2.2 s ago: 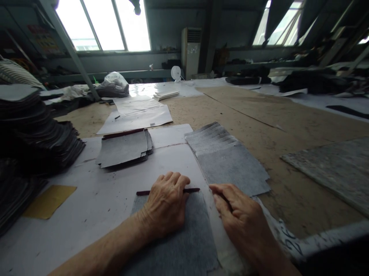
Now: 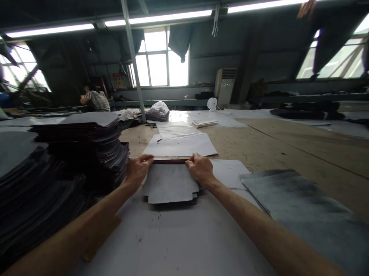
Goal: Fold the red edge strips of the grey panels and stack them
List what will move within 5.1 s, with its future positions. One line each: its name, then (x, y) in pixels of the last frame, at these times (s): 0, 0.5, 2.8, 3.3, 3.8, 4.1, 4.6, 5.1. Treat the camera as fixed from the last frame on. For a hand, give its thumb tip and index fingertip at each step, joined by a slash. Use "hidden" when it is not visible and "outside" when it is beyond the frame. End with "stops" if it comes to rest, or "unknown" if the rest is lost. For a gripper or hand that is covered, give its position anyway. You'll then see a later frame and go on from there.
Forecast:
grey panel with red edge: (314, 226) (314, 226) hidden outside outside outside outside outside
left hand: (151, 159)/(151, 157) (166, 187)/(171, 181) (296, 237)/(287, 242) outside outside/(243, 272) outside outside outside
right hand: (184, 160)/(187, 158) (197, 161)/(199, 162) unknown

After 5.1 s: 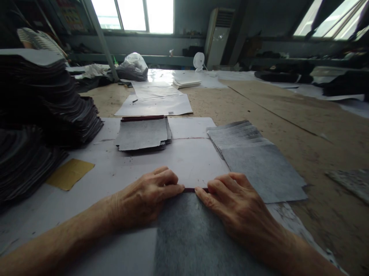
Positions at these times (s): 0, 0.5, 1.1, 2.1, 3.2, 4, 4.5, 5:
grey panel with red edge: (199, 241) (187, 233) (179, 229) (166, 241) (230, 229) (231, 221) (230, 229) (229, 257)
left hand: (169, 194)/(188, 193) (162, 196)/(179, 196) (151, 192)/(167, 195) (146, 222)/(161, 219) (212, 197)/(232, 192) (211, 205)/(233, 192) (211, 206)/(232, 186) (212, 196)/(217, 184)
right hand: (210, 199)/(196, 192) (188, 195)/(178, 195) (188, 200)/(169, 191) (193, 200)/(167, 189) (250, 215)/(229, 194) (258, 221)/(231, 196) (263, 208)/(243, 196) (233, 194)/(225, 189)

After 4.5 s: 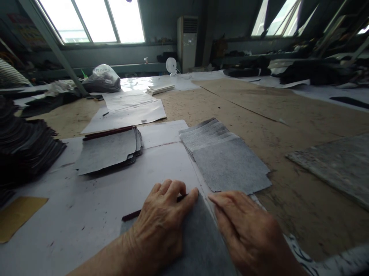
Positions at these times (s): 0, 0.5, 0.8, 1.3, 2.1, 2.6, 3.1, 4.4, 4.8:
grey panel with red edge: (182, 247) (187, 253) (193, 237) (188, 220) (136, 193) (127, 154) (119, 160) (115, 150) (115, 150)
grey panel with red edge: (232, 164) (232, 164) (232, 164) (232, 164) (232, 164) (232, 164) (232, 164) (229, 153) (227, 151)
left hand: (180, 216)/(198, 190) (179, 205)/(182, 191) (181, 209)/(184, 206) (158, 218)/(155, 223) (51, 178)/(53, 191) (86, 131)/(88, 133) (114, 147)/(119, 134) (212, 196)/(221, 183) (207, 178)/(205, 184)
right hand: (223, 208)/(206, 199) (195, 199)/(189, 195) (186, 203)/(191, 216) (173, 212)/(177, 221) (112, 154)/(129, 162) (117, 123)/(124, 125) (122, 128)/(128, 127) (236, 179)/(222, 172) (224, 165)/(233, 184)

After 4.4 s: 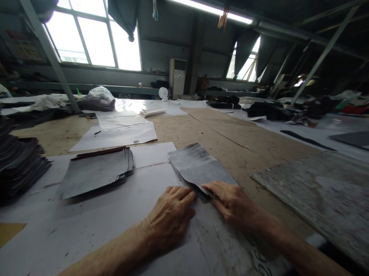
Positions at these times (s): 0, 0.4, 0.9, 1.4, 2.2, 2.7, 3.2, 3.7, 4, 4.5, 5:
grey panel with red edge: (208, 173) (207, 170) (209, 172) (246, 162) (189, 250) (149, 270) (150, 267) (143, 263) (141, 259) (142, 257) (138, 251)
left hand: (193, 211)/(200, 198) (190, 195)/(188, 200) (188, 186)/(188, 181) (189, 189)/(188, 179) (163, 227)/(160, 227) (139, 231)/(144, 199) (144, 212)/(154, 212) (141, 220)/(154, 216) (143, 223)/(154, 215) (146, 225)/(152, 222) (120, 226)/(135, 224)
right hand: (212, 196)/(201, 190) (203, 184)/(209, 199) (204, 183)/(205, 192) (274, 148)/(269, 148) (162, 275)/outside (162, 217)/(155, 206) (164, 216)/(158, 206) (173, 217)/(163, 212) (170, 222)/(161, 215) (163, 218)/(155, 215) (162, 221)/(149, 218)

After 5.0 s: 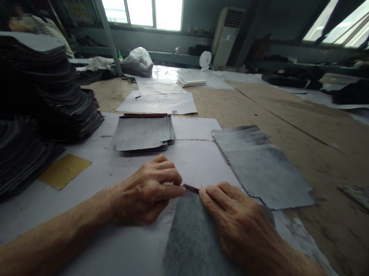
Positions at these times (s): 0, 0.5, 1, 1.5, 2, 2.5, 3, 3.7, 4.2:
grey panel with red edge: (208, 239) (205, 233) (209, 241) (229, 254) (241, 256) (243, 252) (243, 254) (238, 257) (229, 249)
left hand: (170, 194)/(186, 197) (169, 205)/(177, 209) (169, 204)/(181, 208) (213, 192)/(221, 187) (251, 206)/(262, 210) (256, 218)/(272, 216) (253, 218)/(271, 220) (229, 208)/(251, 209) (208, 205)/(240, 203)
right hand: (214, 205)/(197, 195) (213, 204)/(185, 186) (218, 199)/(197, 182) (296, 245)/(277, 229) (293, 245)/(267, 223) (296, 249)/(265, 223) (303, 237)/(284, 219) (292, 244)/(261, 212) (288, 242)/(256, 214)

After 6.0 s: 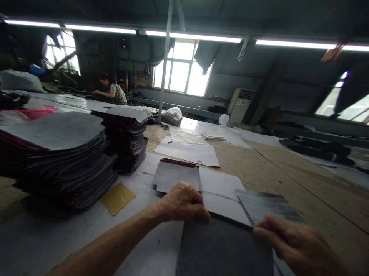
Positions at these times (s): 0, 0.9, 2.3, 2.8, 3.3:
grey panel with red edge: (224, 249) (175, 185) hidden hidden (190, 187)
grey panel with red edge: (277, 217) (277, 217) outside outside outside
left hand: (209, 216)/(204, 216) (160, 154)/(161, 155) unknown

